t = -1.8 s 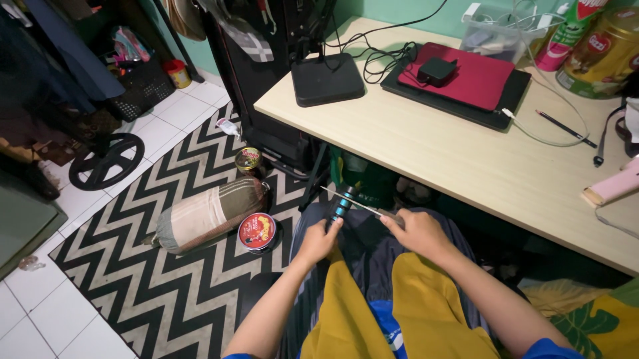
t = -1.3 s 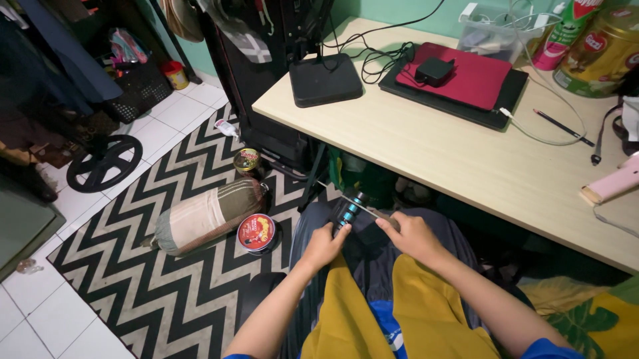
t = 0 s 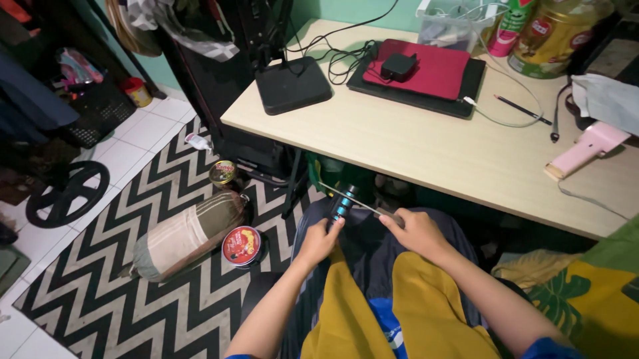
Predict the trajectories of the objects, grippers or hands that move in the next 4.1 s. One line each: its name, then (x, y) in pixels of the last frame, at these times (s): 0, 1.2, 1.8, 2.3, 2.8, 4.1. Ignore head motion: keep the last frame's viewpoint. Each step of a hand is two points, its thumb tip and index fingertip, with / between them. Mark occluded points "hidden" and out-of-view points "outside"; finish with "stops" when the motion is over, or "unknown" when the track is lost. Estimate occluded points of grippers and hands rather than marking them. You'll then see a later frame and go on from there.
black and blue knife sharpener: (341, 209) (359, 201) (363, 195) (368, 189) (369, 179) (384, 133)
kitchen knife with brown handle: (366, 206) (393, 204) (399, 198) (405, 193) (406, 183) (420, 142)
left hand: (344, 219)/(336, 234) (358, 211)/(351, 225) (363, 204)/(353, 219) (367, 199)/(357, 213) (368, 191)/(356, 206) (388, 142)/(372, 160)
right hand: (384, 218)/(395, 224) (408, 217)/(420, 224) (415, 210)/(426, 221) (424, 205)/(433, 212) (427, 194)/(437, 202) (438, 159)/(447, 164)

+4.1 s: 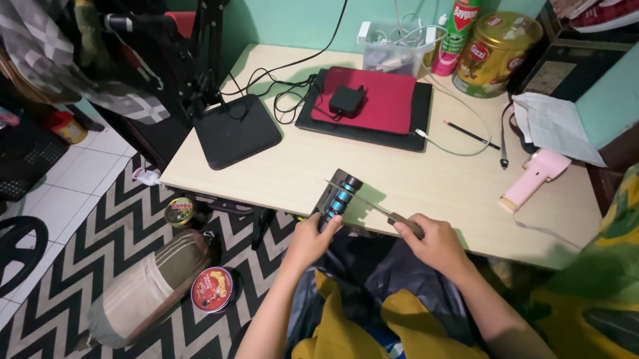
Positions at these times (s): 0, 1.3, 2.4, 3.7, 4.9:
black and blue knife sharpener: (337, 204) (342, 180) (341, 178) stops
kitchen knife with brown handle: (376, 207) (383, 186) (376, 173) (361, 159) (373, 170)
left hand: (342, 218)/(329, 233) (344, 195)/(329, 201) (347, 191)/(324, 187) (342, 190)/(323, 181) (345, 186)/(322, 181)
right hand: (397, 228)/(407, 229) (403, 211)/(406, 201) (395, 200)/(392, 172) (376, 189)/(372, 166) (389, 200)/(385, 171)

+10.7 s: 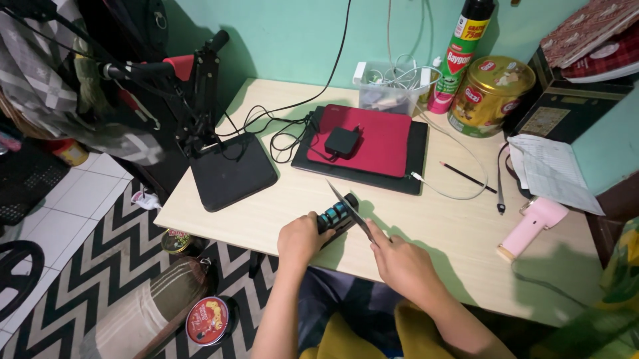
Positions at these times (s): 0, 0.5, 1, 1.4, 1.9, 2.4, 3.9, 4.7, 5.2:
kitchen knife with brown handle: (358, 219) (357, 218) (350, 210) (350, 210) (351, 209) (346, 202) (338, 189) (349, 205) (352, 208)
right hand: (373, 249)/(368, 220) (370, 245)/(365, 217) (364, 238)/(358, 214) (364, 238)/(360, 215) (364, 237)/(360, 215) (359, 230)/(355, 208) (350, 219)/(348, 195) (361, 236)/(358, 212) (365, 240)/(361, 218)

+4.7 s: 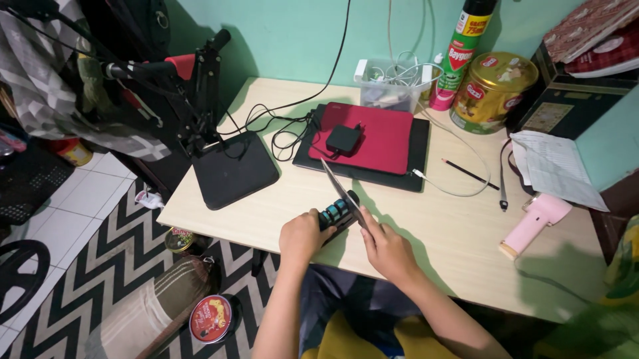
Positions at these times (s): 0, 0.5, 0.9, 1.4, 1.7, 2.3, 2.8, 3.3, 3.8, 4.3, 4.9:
kitchen knife with brown handle: (350, 202) (353, 205) (350, 201) (347, 200) (343, 195) (338, 191) (346, 198) (355, 209) (356, 211) (348, 202) (342, 195)
right hand: (362, 233)/(359, 210) (366, 238)/(363, 215) (363, 232)/(358, 210) (360, 228)/(356, 205) (356, 223)/(352, 201) (351, 218)/(348, 194) (358, 227)/(355, 204) (369, 241)/(365, 218) (370, 245)/(368, 218) (361, 231)/(358, 208) (354, 222)/(351, 200)

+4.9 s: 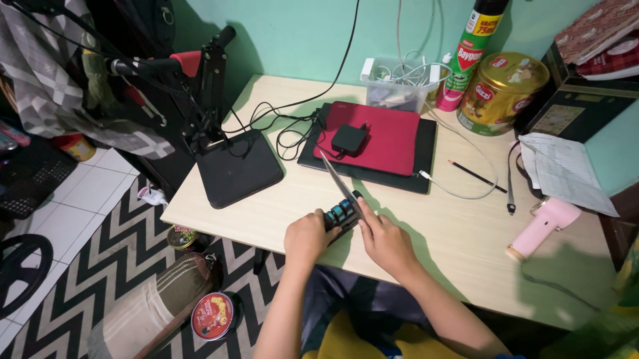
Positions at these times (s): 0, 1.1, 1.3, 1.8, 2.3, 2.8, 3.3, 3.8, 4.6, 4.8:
kitchen knife with brown handle: (348, 195) (361, 212) (362, 213) (361, 212) (354, 203) (349, 197) (354, 201) (359, 207) (365, 215) (362, 212)
right hand: (361, 223)/(357, 200) (374, 243)/(371, 220) (376, 245)/(372, 222) (374, 243)/(370, 220) (366, 231)/(363, 208) (361, 224)/(358, 201) (366, 229)/(363, 205) (373, 237)/(369, 214) (378, 245)/(375, 223) (376, 243)/(373, 221)

